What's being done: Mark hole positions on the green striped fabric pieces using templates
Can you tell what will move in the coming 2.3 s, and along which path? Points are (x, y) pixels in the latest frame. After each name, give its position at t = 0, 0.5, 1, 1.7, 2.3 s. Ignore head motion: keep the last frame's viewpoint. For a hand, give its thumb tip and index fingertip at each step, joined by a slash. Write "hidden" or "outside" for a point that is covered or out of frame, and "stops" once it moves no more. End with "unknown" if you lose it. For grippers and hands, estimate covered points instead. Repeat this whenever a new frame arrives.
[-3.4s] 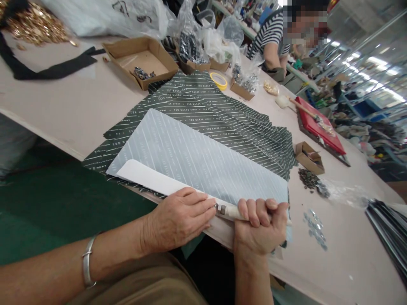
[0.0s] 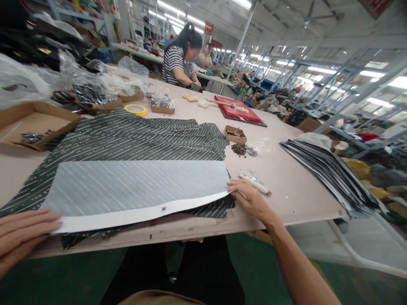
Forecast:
green striped fabric panel with pale backing and white edge strip: (140, 193) (151, 197) (167, 194) (169, 200) (173, 203)
right hand: (233, 193)/(228, 193) (240, 168)/(239, 172) (238, 173)/(238, 174) (231, 179)/(232, 175) (234, 184)/(236, 181)

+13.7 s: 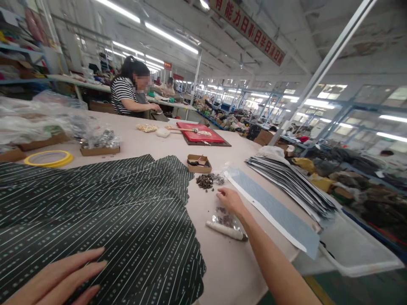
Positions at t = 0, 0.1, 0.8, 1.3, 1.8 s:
green striped fabric panel with white edge strip: (105, 237) (105, 237) (105, 237) (63, 270) (122, 240)
right hand: (218, 193)/(218, 192) (213, 188)/(214, 188) (212, 190)/(216, 194) (182, 213)/(186, 209) unknown

